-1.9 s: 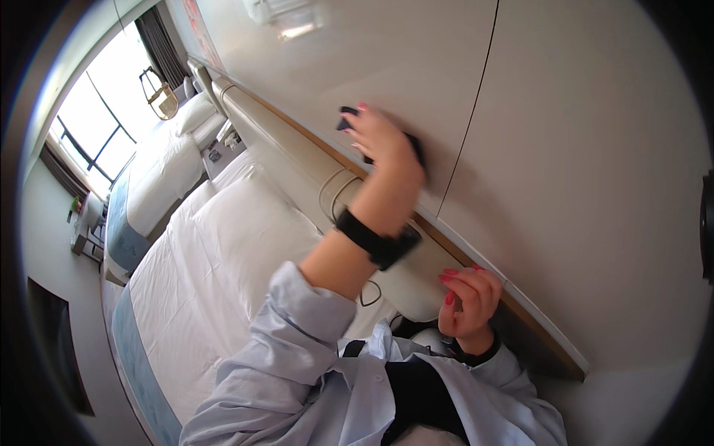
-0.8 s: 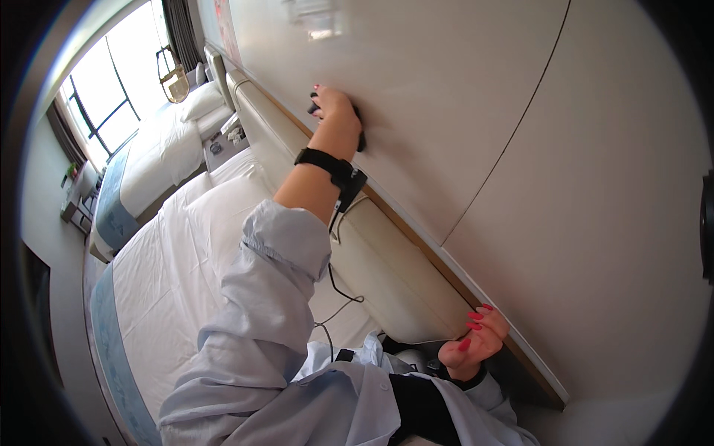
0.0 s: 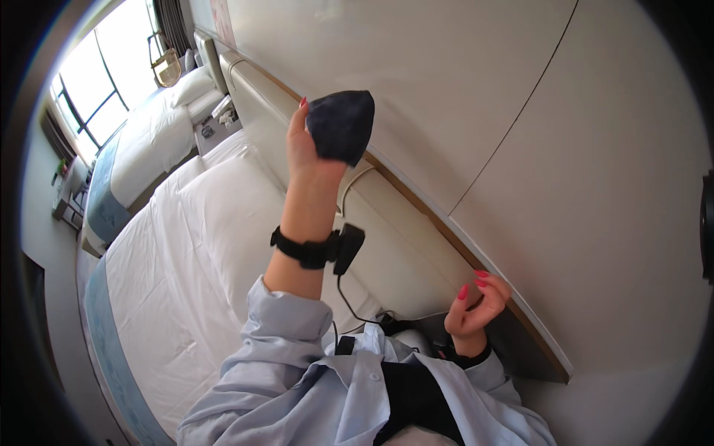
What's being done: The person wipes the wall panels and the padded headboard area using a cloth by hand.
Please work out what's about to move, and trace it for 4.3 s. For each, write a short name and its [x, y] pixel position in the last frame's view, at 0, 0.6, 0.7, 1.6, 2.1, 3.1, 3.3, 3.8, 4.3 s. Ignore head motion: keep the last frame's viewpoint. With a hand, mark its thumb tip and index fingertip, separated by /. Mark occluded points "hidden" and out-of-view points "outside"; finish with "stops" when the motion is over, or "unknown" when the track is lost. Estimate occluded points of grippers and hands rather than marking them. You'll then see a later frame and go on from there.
dark navy cleaning cloth: [340, 126] [368, 247] [353, 249] [324, 275] [322, 280] [339, 275] [337, 272] [353, 279] [352, 295]
left hand: [319, 110]/[335, 100] [351, 257]/[358, 185] [338, 258]/[341, 193] [302, 270]/[316, 270] [290, 261]/[328, 253] [320, 258]/[341, 244] [324, 263]/[337, 240] [347, 288]/[352, 256] [366, 314]/[347, 250]
right hand: [466, 289]/[478, 282] [382, 276]/[380, 246] [367, 276]/[360, 261] [322, 258]/[326, 254] [323, 280]/[320, 271] [355, 293]/[341, 277] [356, 291]/[344, 281] [374, 264]/[343, 267] [360, 283]/[349, 277]

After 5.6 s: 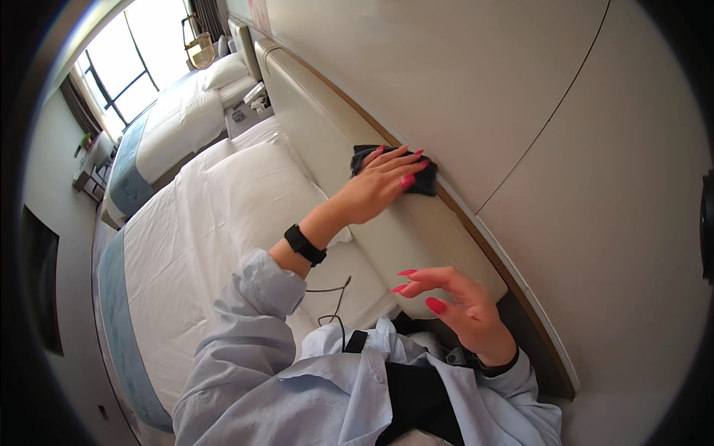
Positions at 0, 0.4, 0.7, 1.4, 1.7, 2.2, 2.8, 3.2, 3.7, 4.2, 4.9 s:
dark navy cleaning cloth: [396, 169] [398, 171] [390, 167] [402, 177] [405, 153] [384, 138] [377, 135] [334, 88] [362, 120] [359, 134] [354, 111]
left hand: [404, 174]/[418, 159] [406, 184]/[421, 166] [390, 170]/[404, 155] [417, 205]/[435, 180] [400, 144]/[405, 140] [389, 154]/[400, 136] [380, 151]/[390, 139] [327, 89]/[334, 85] [355, 127]/[361, 127] [360, 151]/[367, 130] [351, 115]/[355, 109]
right hand: [427, 305]/[410, 275] [424, 296]/[416, 275] [430, 296]/[425, 276] [439, 283]/[433, 267] [436, 288]/[433, 269] [437, 294]/[432, 275] [435, 295]/[431, 274] [441, 296]/[435, 277] [448, 288]/[444, 281] [453, 281]/[449, 276] [445, 279]/[441, 272]

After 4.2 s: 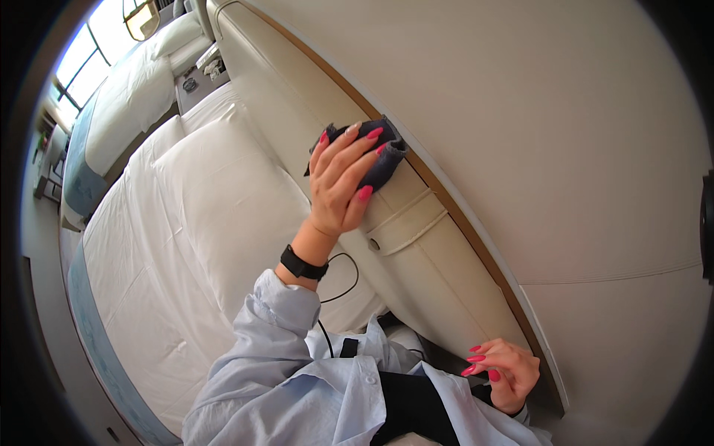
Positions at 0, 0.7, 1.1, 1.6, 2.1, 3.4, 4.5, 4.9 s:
dark navy cleaning cloth: [363, 153] [352, 110] [400, 187] [398, 226] [357, 245] [319, 361] [491, 387] [491, 358]
left hand: [366, 181]/[375, 146] [348, 117]/[353, 105] [408, 204]/[414, 190] [404, 249]/[404, 230] [357, 253]/[353, 241] [299, 354]/[304, 324] [423, 202]/[430, 190] [423, 195]/[426, 191]
right hand: [485, 366]/[482, 361] [476, 362]/[473, 358] [464, 369]/[463, 364] [464, 367]/[462, 364] [465, 360]/[458, 358] [332, 377]/[331, 364] [520, 390]/[508, 378] [521, 339]/[514, 317]

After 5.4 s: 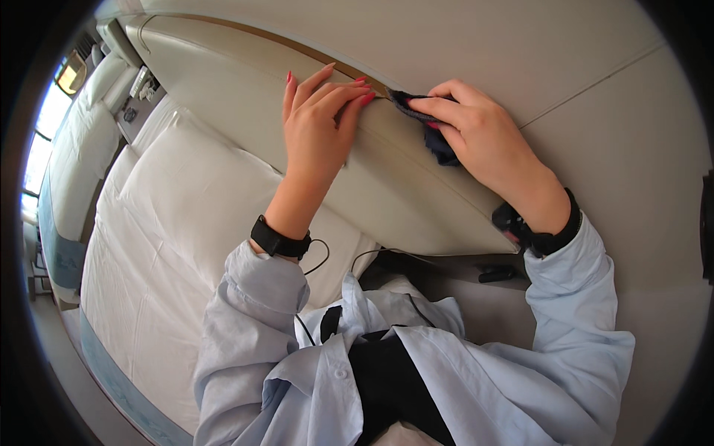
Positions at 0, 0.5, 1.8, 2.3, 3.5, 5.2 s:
dark navy cleaning cloth: [433, 127] [424, 124] [419, 120] [401, 122] [513, 245] [376, 93]
left hand: [359, 96]/[366, 90] [356, 97]/[364, 91] [357, 95]/[363, 94] [350, 94]/[358, 91] [368, 129]/[354, 97] [407, 172]/[379, 122]
right hand: [441, 120]/[419, 105] [428, 121]/[406, 110] [434, 115]/[401, 107] [403, 125]/[383, 115] [522, 241]/[513, 221] [366, 58]/[348, 63]

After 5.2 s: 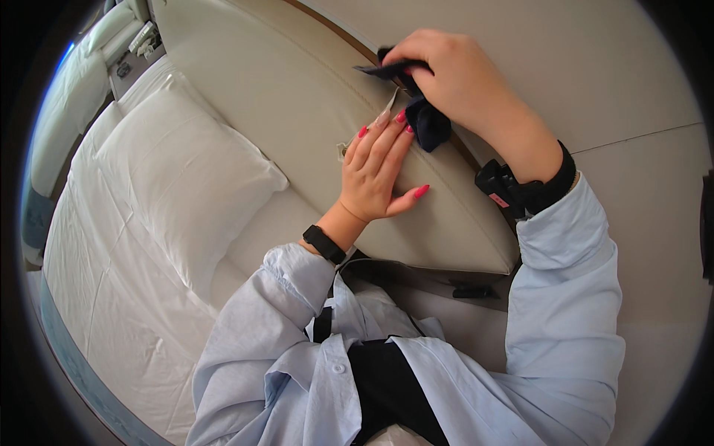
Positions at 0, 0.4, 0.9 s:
right hand: [416, 61]/[395, 61] [405, 76]/[405, 76] [403, 66]/[388, 60]

